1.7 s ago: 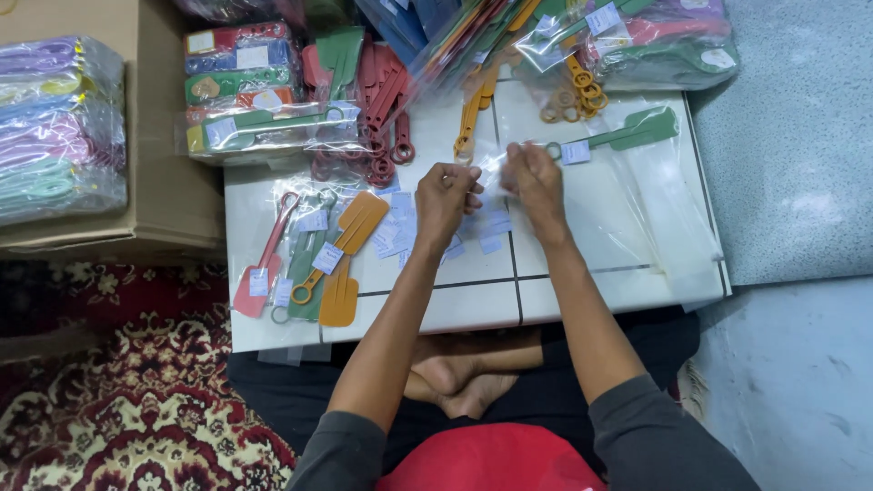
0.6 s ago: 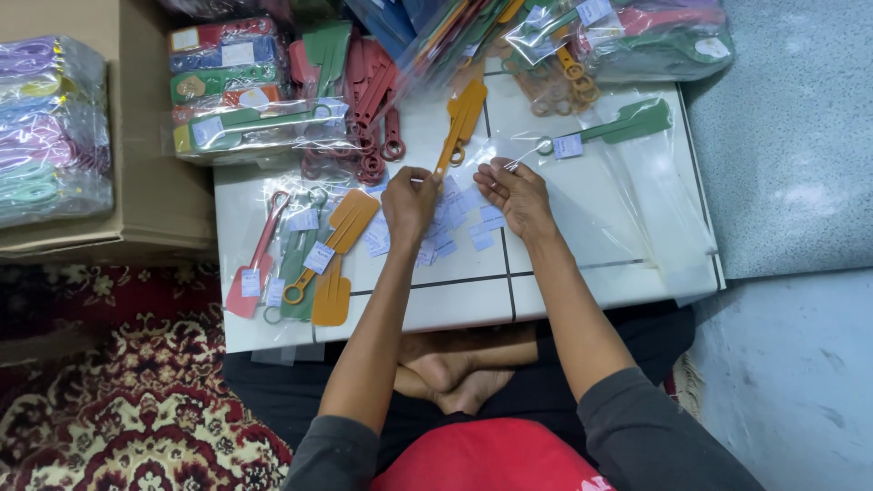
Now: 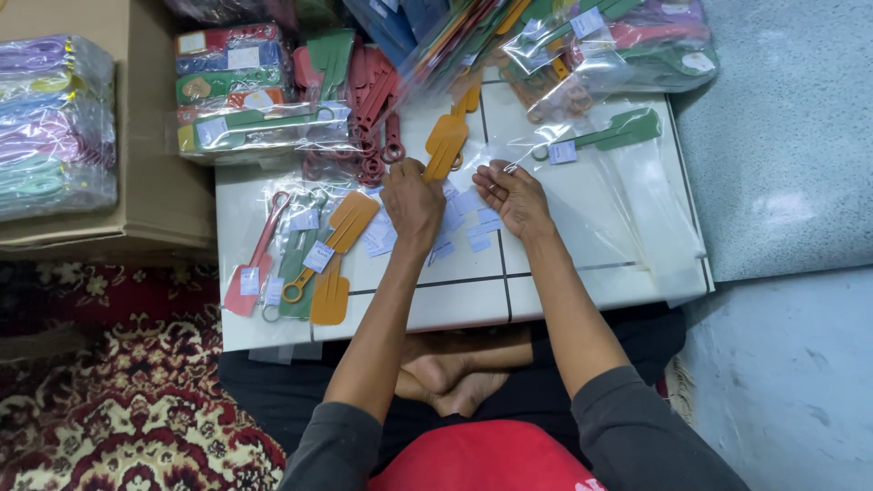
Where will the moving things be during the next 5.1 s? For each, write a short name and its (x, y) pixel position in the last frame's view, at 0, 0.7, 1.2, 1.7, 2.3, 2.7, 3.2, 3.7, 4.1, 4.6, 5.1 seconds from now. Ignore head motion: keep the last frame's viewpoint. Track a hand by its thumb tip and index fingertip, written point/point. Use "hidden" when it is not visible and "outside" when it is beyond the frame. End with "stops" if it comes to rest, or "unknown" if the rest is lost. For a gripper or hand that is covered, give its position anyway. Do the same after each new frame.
orange plastic spatula: (441, 160) (442, 215) (444, 215) (445, 215) (443, 216) (442, 214) (437, 214) (437, 219) (438, 224) (440, 221) (444, 219)
left hand: (431, 183)/(420, 174) (441, 223)/(436, 204) (443, 222)/(436, 203) (442, 223)/(434, 204) (441, 224)/(434, 204) (439, 225)/(432, 205) (435, 226)/(428, 205) (434, 229)/(428, 210) (435, 232)/(429, 211) (437, 230)/(431, 210) (442, 228)/(436, 208)
right hand: (489, 166)/(493, 163) (487, 156)/(489, 158) (486, 158)/(488, 159) (483, 156)/(488, 162) (487, 156)/(487, 162) (479, 162)/(479, 161) (477, 165)/(478, 161) (479, 156)/(481, 163) (478, 156)/(482, 163) (472, 164)/(473, 164) (472, 166)/(470, 163)

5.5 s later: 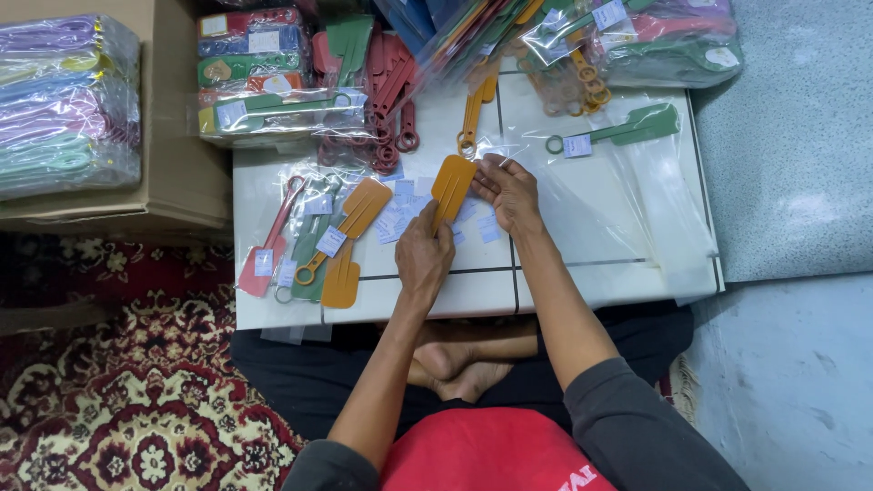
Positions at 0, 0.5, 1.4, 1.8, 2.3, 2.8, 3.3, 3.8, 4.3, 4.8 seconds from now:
left hand: (441, 222)/(433, 203) (441, 223)/(435, 204) (442, 224)/(434, 203) (441, 222)/(433, 202) (450, 222)/(442, 201) (453, 217)/(443, 199) (450, 210)/(445, 194) (434, 226)/(432, 216) (448, 224)/(442, 210) (448, 226)/(437, 180)

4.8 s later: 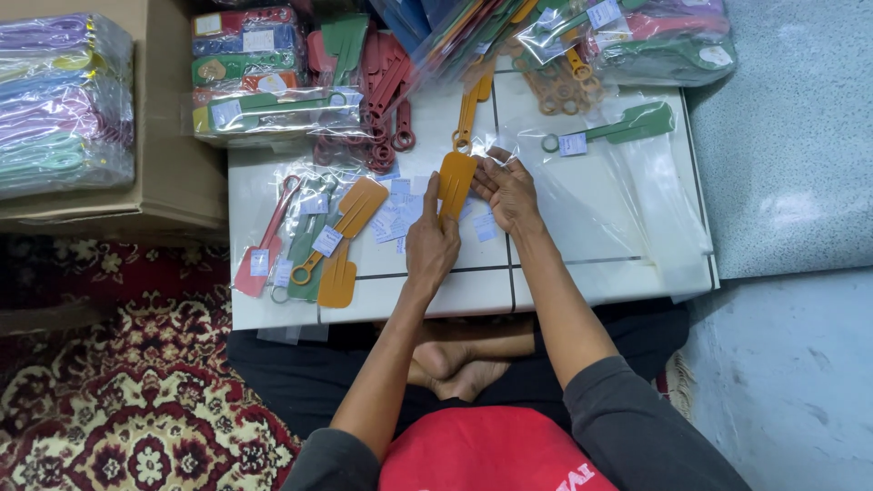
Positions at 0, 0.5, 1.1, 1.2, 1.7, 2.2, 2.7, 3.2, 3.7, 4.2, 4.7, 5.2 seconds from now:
left hand: (444, 223)/(434, 177) (441, 197)/(461, 217) (442, 204)/(452, 208) (440, 205)/(450, 208) (440, 204)/(453, 210) (444, 202)/(454, 207) (442, 206)/(452, 211) (450, 207)/(446, 211) (451, 207)/(448, 210) (454, 204)/(451, 207) (454, 210)/(453, 216) (458, 205)/(455, 210)

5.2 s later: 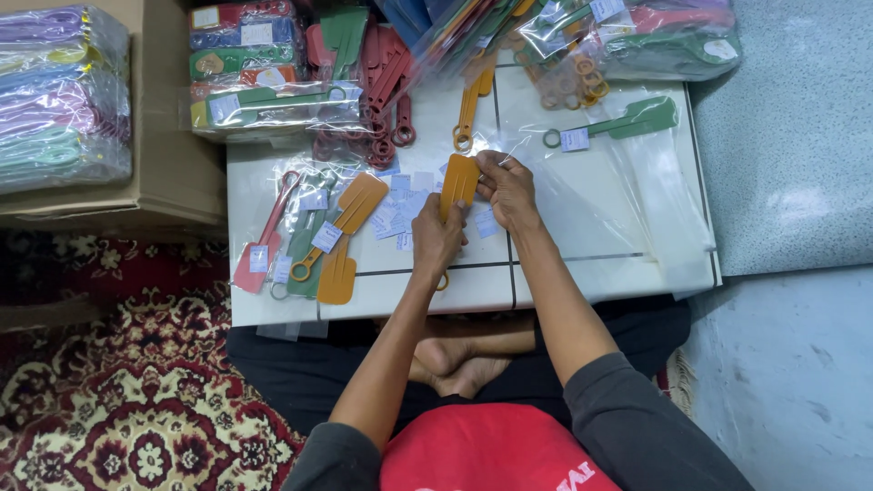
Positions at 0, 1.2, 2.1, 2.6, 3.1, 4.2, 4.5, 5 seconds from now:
left hand: (458, 201)/(456, 205) (446, 203)/(443, 192) (461, 199)/(440, 161) stops
right hand: (475, 153)/(482, 154) (483, 149)/(483, 151) (492, 144)/(486, 145) (494, 141)/(489, 144) (491, 139)/(486, 146) (483, 150)/(484, 143) stops

